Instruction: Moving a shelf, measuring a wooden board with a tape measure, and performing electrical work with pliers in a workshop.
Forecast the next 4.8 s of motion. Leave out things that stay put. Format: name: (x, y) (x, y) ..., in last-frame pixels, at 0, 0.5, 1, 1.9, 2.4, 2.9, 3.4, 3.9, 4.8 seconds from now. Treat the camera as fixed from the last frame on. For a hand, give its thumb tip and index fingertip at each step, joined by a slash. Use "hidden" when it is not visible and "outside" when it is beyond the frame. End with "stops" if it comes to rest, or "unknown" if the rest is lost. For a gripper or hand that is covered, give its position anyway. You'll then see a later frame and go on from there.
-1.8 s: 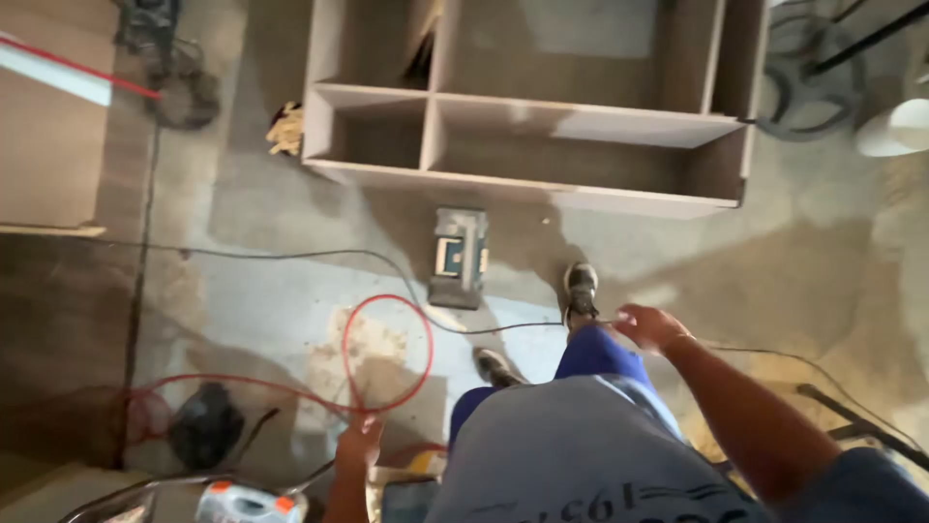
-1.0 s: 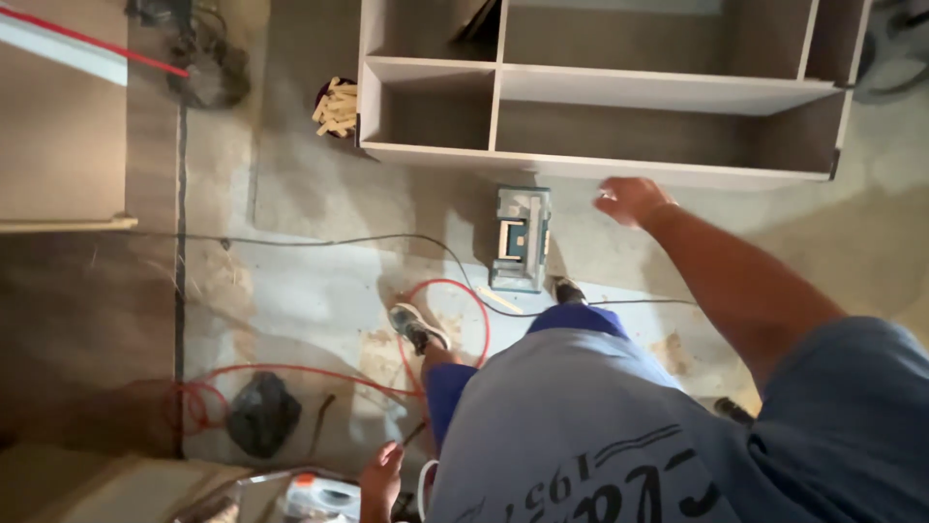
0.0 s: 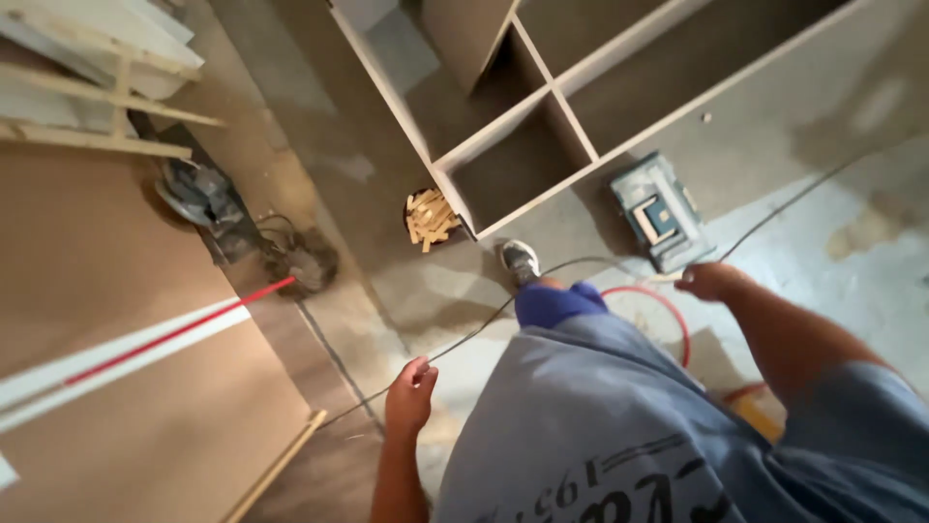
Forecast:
left hand: (433, 371)/(428, 359) (308, 315)/(305, 313) (228, 161)/(223, 158) (301, 101)/(306, 97) (406, 131)/(412, 127) (432, 168)/(446, 164) (412, 175)/(427, 170) (423, 161)/(435, 159) (427, 163)/(438, 161)
right hand: (673, 285)/(687, 283) (536, 184)/(546, 172) (474, 376)/(487, 374) (324, 276)/(338, 278) (415, 248)/(425, 252) (449, 237)/(458, 226) (451, 237)/(468, 227) (456, 233)/(458, 247) (453, 228)/(458, 246)

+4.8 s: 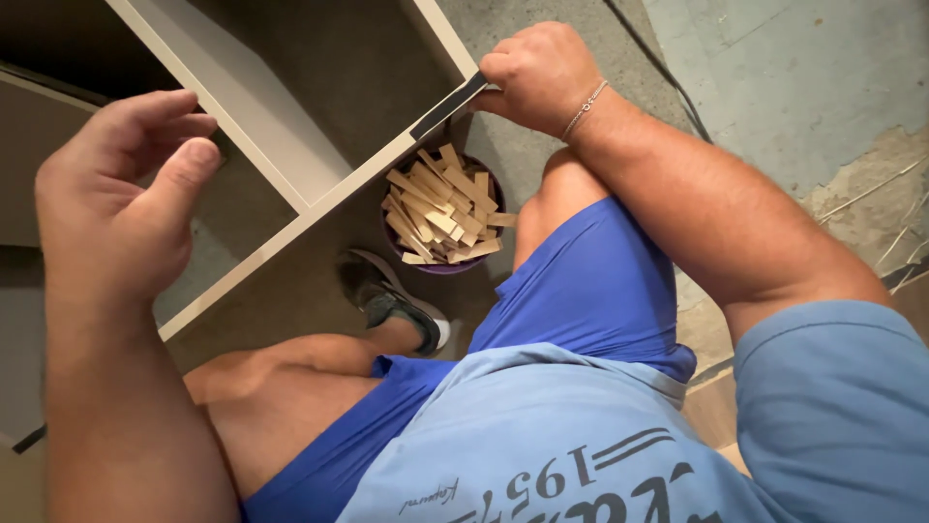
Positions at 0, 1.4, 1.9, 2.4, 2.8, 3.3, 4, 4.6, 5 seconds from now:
left hand: (207, 142)/(195, 103) (192, 155)/(181, 107) (189, 158)/(175, 111) (199, 159)/(186, 112) (191, 159)/(178, 112) (203, 158)/(192, 110) (215, 158)/(209, 116) (219, 158)/(208, 113) (227, 158)/(218, 113)
right hand: (461, 103)/(506, 85) (472, 90)/(507, 83) (465, 88)/(507, 83) (457, 95)/(499, 84) (464, 94)/(501, 83) (478, 93)/(507, 88) (456, 185)/(467, 99) (465, 164)/(484, 90) (463, 174)/(471, 94)

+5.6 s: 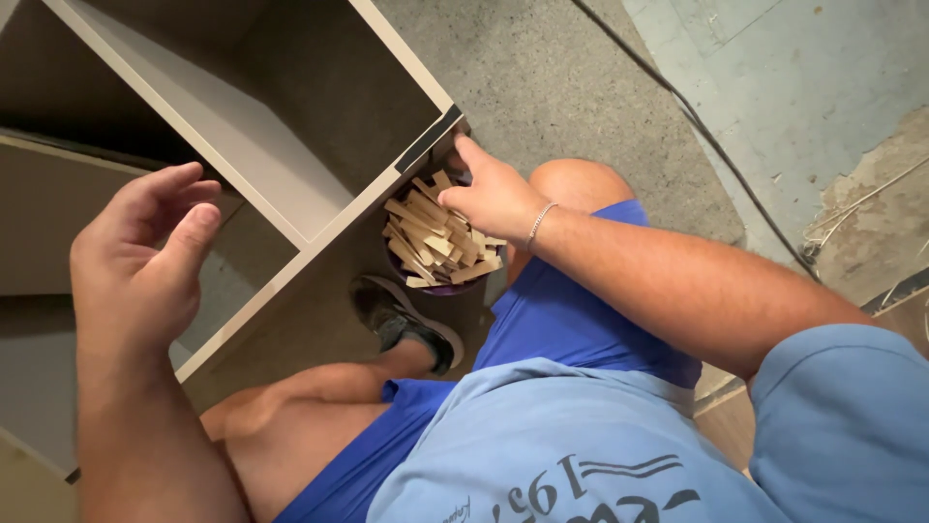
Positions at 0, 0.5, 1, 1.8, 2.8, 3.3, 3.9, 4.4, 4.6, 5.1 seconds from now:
beige divider panel: (225, 123) (225, 123) (225, 123) (225, 123) (225, 123) (225, 123) (190, 119) (201, 130) (208, 131) (197, 152)
left hand: (204, 209)/(199, 172) (206, 208)/(198, 167) (199, 209)/(190, 172) (192, 206)/(176, 169) (56, 221)/(44, 179) (49, 194)/(56, 161) (210, 116)/(159, 133) (208, 144)/(205, 143) (217, 150)/(221, 149) (193, 167)/(195, 167)
right hand: (446, 194)/(449, 133) (447, 190)/(456, 138) (446, 189)/(451, 138) (439, 181)/(445, 129) (443, 126)/(407, 102) (441, 125)/(410, 97) (407, 123)/(416, 31) (394, 126)/(414, 28) (398, 131)/(418, 31) (407, 135)/(424, 39)

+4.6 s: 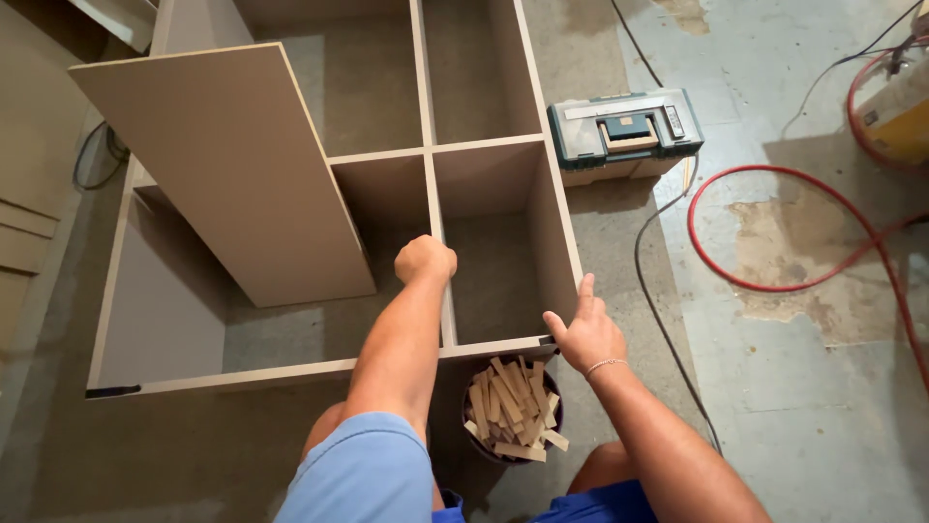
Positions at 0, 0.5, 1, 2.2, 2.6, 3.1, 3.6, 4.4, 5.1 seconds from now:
beige divider panel: (438, 247) (434, 252) (417, 238) (353, 176) (335, 188) (563, 202) outside outside outside
left hand: (439, 259)/(433, 259) (433, 258)/(422, 258) (418, 237)/(400, 237) (343, 144)/(315, 158) (221, 191)/(174, 207) (357, 314)/(186, 259) outside unknown
right hand: (547, 316)/(589, 278) (550, 323)/(589, 284) (546, 321)/(586, 282) (538, 319)/(580, 280) (479, 251)/(532, 194) (780, 80)/(754, 56) unknown

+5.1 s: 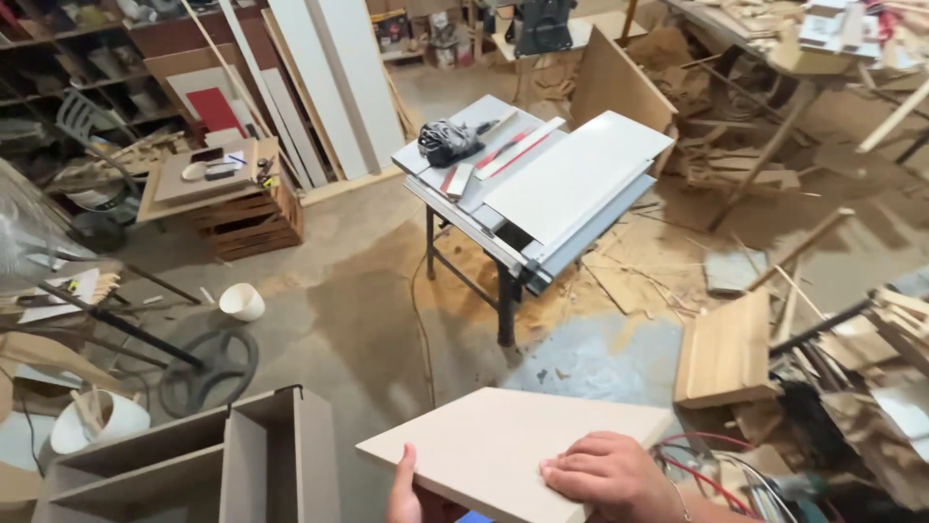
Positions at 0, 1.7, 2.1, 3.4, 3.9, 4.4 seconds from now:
beige divider panel: (508, 447) (328, 77) (360, 61) hidden hidden (349, 92)
long white board: (581, 174) (577, 183) (556, 208) (554, 144) stops
dark gray cloth: (449, 141) (449, 141) (449, 141) (449, 141) (449, 141) (462, 111)
red and white block: (457, 180) (457, 180) (457, 180) (493, 104) stops
left hand: (410, 440)/(452, 442) (297, 87)/(288, 94) (327, 68)/(329, 69) unknown
right hand: (567, 498)/(546, 478) (520, 243)/(514, 246) (481, 258)/(468, 265) (479, 103)/(499, 106) (460, 101)/(479, 94) (471, 105)/(478, 104)

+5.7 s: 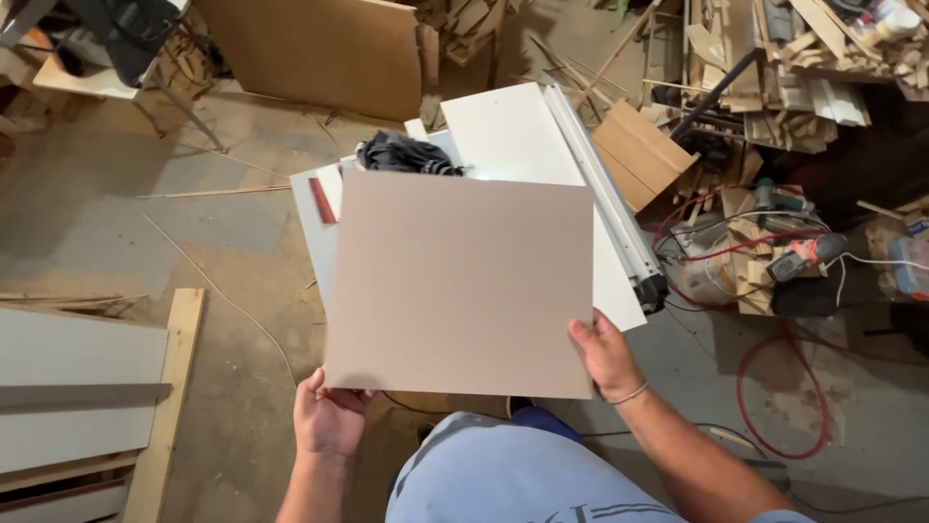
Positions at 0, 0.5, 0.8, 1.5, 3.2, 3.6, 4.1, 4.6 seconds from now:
beige divider panel: (462, 283) (584, 300) (580, 281) (581, 266) (403, 317) stops
left hand: (322, 372)/(338, 367) (477, 370)/(483, 383) (473, 354)/(482, 364) (482, 354)/(494, 367) outside outside outside outside
right hand: (574, 323)/(566, 303) (644, 333)/(647, 337) (636, 309)/(636, 309) (653, 322)/(651, 327) (430, 419)/(422, 406) (347, 411)/(352, 398) outside/(361, 516) outside

